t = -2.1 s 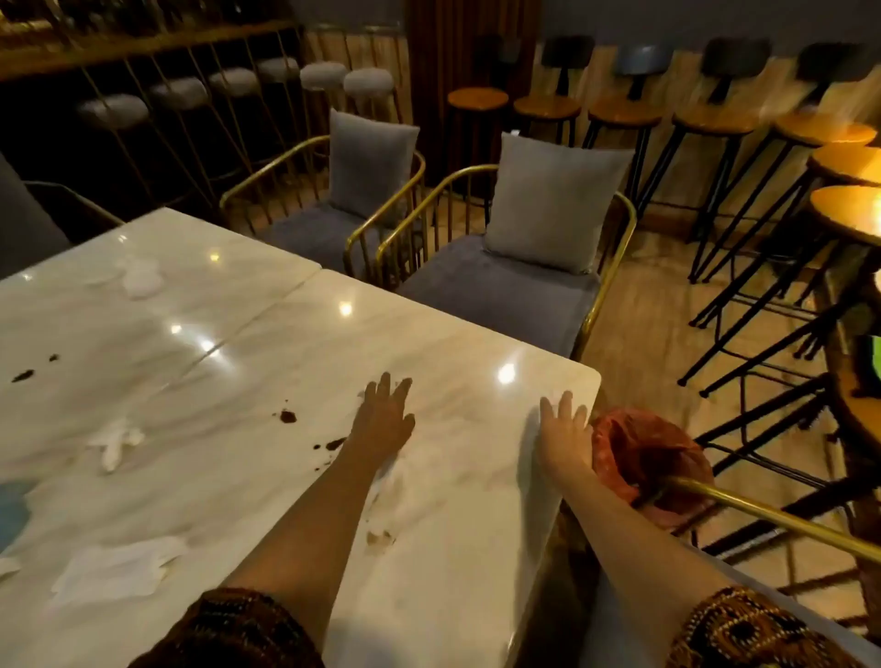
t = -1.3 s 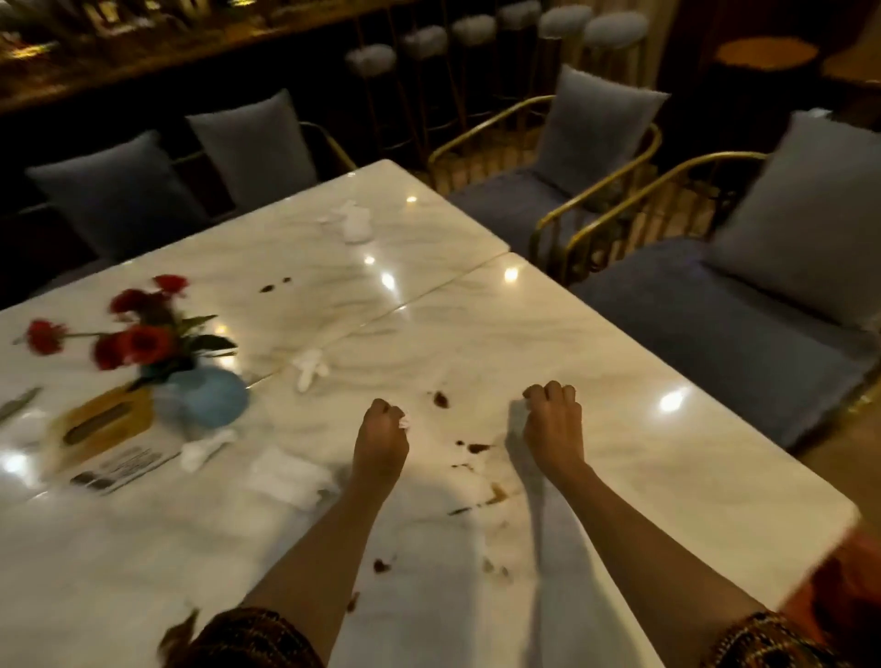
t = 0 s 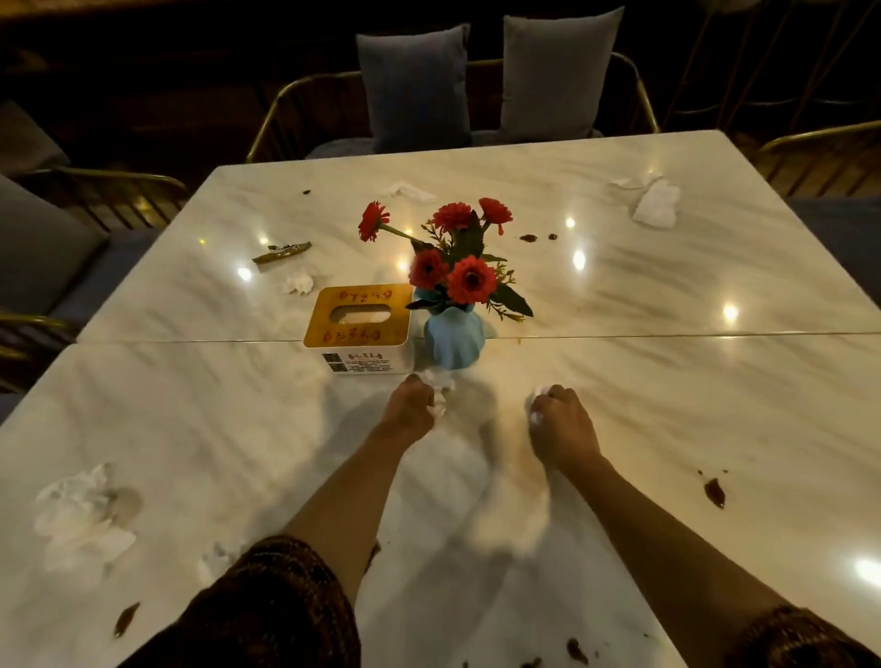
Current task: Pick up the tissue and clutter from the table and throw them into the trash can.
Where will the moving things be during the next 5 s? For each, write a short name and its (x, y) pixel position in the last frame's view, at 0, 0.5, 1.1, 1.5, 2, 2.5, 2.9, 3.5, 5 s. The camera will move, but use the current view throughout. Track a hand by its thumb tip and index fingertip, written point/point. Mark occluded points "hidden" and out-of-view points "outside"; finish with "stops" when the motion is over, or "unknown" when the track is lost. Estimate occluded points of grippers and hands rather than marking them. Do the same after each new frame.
twisted white tissue: (537, 404) (440, 441) hidden hidden hidden hidden hidden hidden hidden
crumpled white tissue: (436, 381) (292, 465) hidden hidden hidden hidden hidden hidden hidden
crumpled white tissue: (216, 562) (213, 565) (209, 568) (207, 578) (281, 519) outside outside outside hidden
large crumpled white tissue: (83, 518) (83, 518) (70, 525) (93, 528) (180, 465) (624, 597) outside outside hidden
left hand: (427, 406)/(430, 410) (276, 482)/(281, 478) (46, 544)/(40, 490) (51, 560)/(68, 550) (139, 495)/(154, 476) (564, 608)/(585, 594) outside outside outside
right hand: (541, 414)/(535, 413) (450, 447)/(434, 440) (217, 569)/(224, 551) (221, 573)/(232, 544) (311, 524)/(315, 513) outside outside outside outside

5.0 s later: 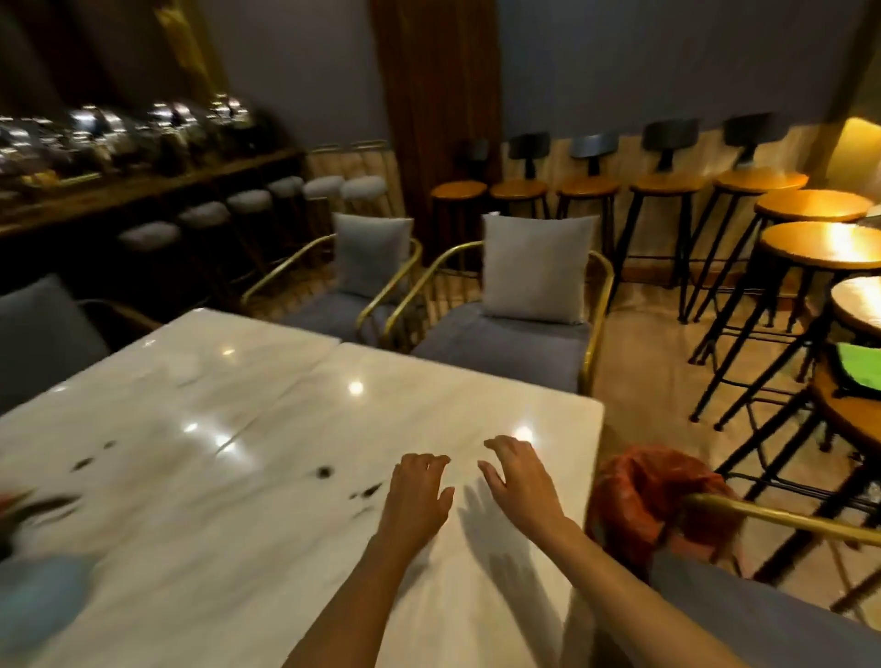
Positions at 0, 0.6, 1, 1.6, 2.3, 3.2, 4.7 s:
left hand: (441, 490)/(437, 458) outside unknown
right hand: (469, 475)/(474, 459) outside unknown

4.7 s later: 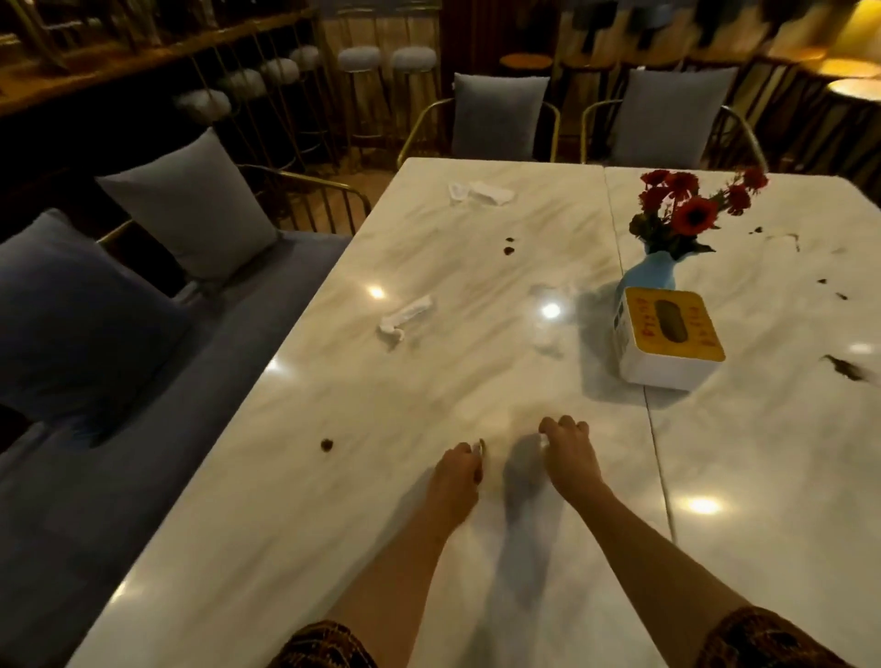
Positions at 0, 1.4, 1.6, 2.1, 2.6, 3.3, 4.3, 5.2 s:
small crumpled white tissue: (545, 438) (374, 392) (376, 389) (412, 345) (451, 306) (488, 214) hidden hidden
gold wrapper: (479, 452) (314, 321) (319, 319) (384, 323) (407, 289) (461, 192) (493, 143) (540, 114)
long twisted white tissue: (406, 318) (406, 318) (406, 318) (416, 300) (427, 296) (465, 212) (498, 160) (544, 133)
wide crumpled white tissue: (482, 193) (482, 193) (482, 193) (482, 193) (482, 193) (482, 193) (509, 160) (544, 132)
left hand: (464, 471)/(470, 469) (289, 313)/(318, 308) (294, 310)/(325, 305) (373, 308)/(395, 309) (406, 278)/(411, 281) (456, 188)/(454, 191) (486, 140)/(486, 142) (533, 117)/(535, 116)
right hand: (558, 443)/(545, 428) (364, 391)/(376, 382) (363, 388)/(378, 378) (402, 343)/(414, 336) (443, 303)/(453, 299) (482, 211)/(489, 208) (508, 169)/(510, 168) (539, 139)/(546, 138)

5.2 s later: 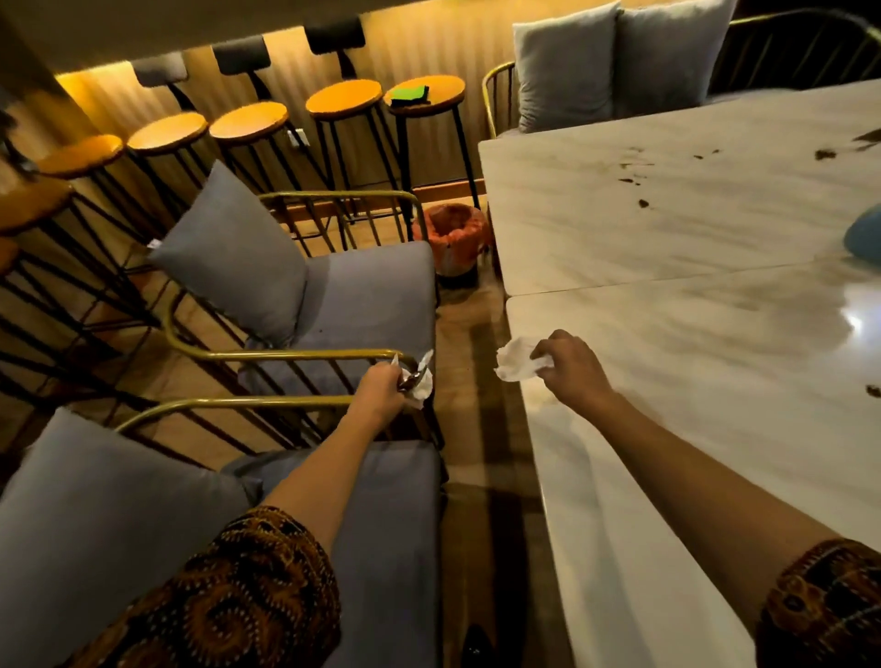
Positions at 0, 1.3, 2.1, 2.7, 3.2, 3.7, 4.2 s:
gold wrapper: (412, 377) (411, 230) (430, 163) (440, 127) (436, 127) (440, 174) hidden
long twisted white tissue: (420, 384) (418, 233) (437, 165) (444, 132) (439, 128) (442, 177) hidden
wide crumpled white tissue: (520, 359) (490, 238) (487, 151) (483, 121) (458, 124) (455, 176) (445, 204)
left hand: (408, 397)/(402, 393) (402, 243)/(398, 242) (422, 167)/(421, 169) (434, 131)/(432, 133) (430, 135)/(429, 132) (441, 179)/(437, 182) (435, 201)/(435, 197)
right hand: (543, 368)/(535, 357) (506, 240)/(506, 233) (493, 153)/(497, 148) (486, 122)/(490, 116) (463, 125)/(465, 123) (459, 175)/(459, 176) (453, 203)/(454, 201)

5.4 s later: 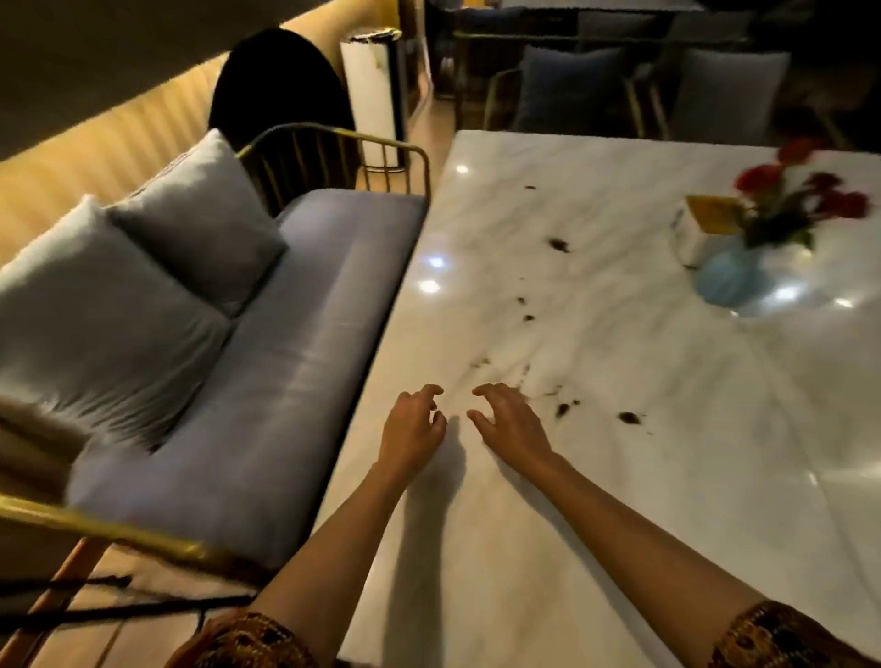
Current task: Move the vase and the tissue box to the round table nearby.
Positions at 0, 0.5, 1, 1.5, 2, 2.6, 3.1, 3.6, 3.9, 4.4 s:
blue vase with red flowers: (731, 274) (731, 274) (735, 273) (727, 280) (636, 283) (368, 337) (81, 463) outside outside outside
left hand: (438, 409)/(439, 386) (664, 341)/(660, 316) (709, 293)/(697, 268) (700, 307)/(685, 277) (631, 318)/(597, 281) (327, 403)/(276, 370) (57, 582)/outside outside outside outside
right hand: (472, 408)/(475, 388) (723, 341)/(731, 333) (726, 278)/(760, 265) (715, 289)/(749, 268) (636, 294)/(657, 266) (354, 362)/(384, 308) (42, 512)/(75, 439) outside outside outside

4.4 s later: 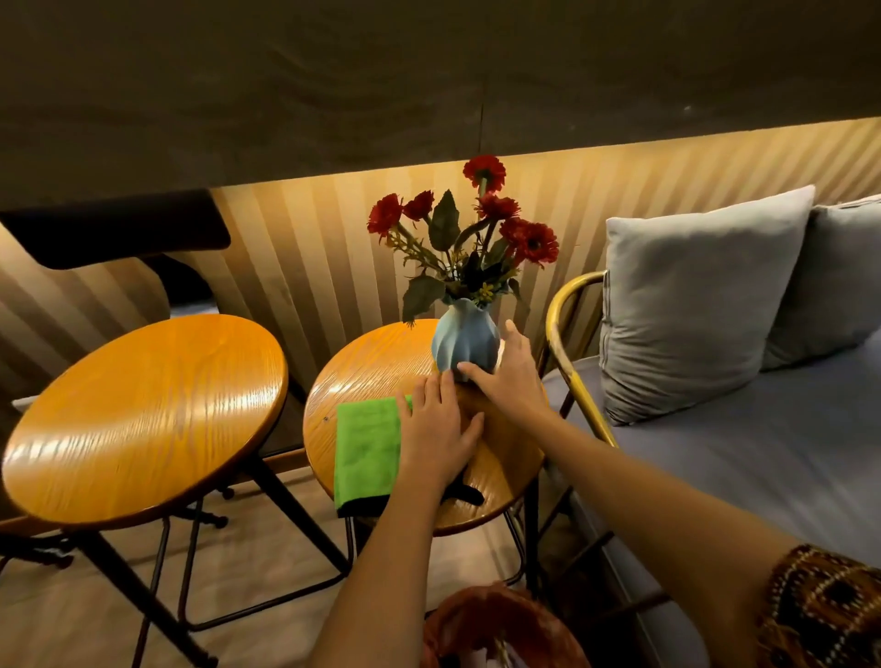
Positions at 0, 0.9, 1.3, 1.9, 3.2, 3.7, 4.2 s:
left hand: (480, 408)/(446, 367) outside unknown
right hand: (463, 363)/(506, 321) outside unknown

